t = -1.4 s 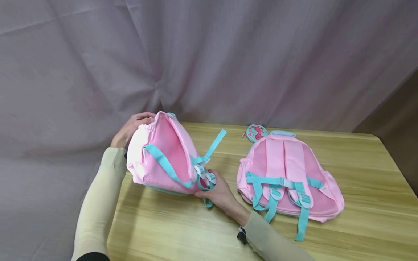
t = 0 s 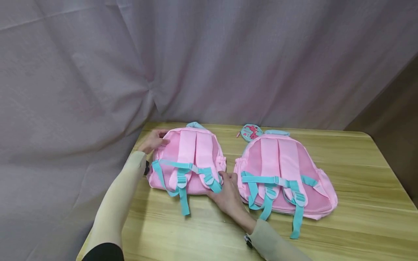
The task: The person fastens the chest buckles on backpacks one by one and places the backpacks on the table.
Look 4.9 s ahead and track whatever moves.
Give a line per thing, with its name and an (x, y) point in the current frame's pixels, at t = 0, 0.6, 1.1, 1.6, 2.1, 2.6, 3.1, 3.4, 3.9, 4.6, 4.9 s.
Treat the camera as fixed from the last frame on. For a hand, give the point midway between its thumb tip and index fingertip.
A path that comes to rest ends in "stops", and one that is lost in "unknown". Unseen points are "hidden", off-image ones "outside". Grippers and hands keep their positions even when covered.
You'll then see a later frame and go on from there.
left hand: (178, 137) (179, 137) (178, 135) (178, 135) (182, 136) (199, 164) (198, 171) stops
right hand: (219, 180) (220, 182) (222, 182) (223, 178) (213, 172) (202, 168) (199, 171) (199, 172) stops

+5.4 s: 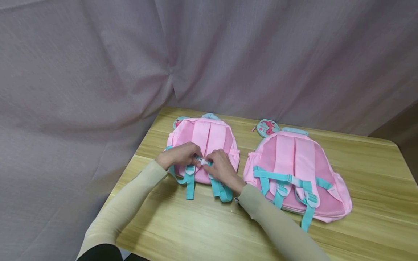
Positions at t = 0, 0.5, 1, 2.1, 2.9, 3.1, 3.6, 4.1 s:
left hand: (209, 164) (211, 164) (210, 163) (207, 160) (201, 158) stops

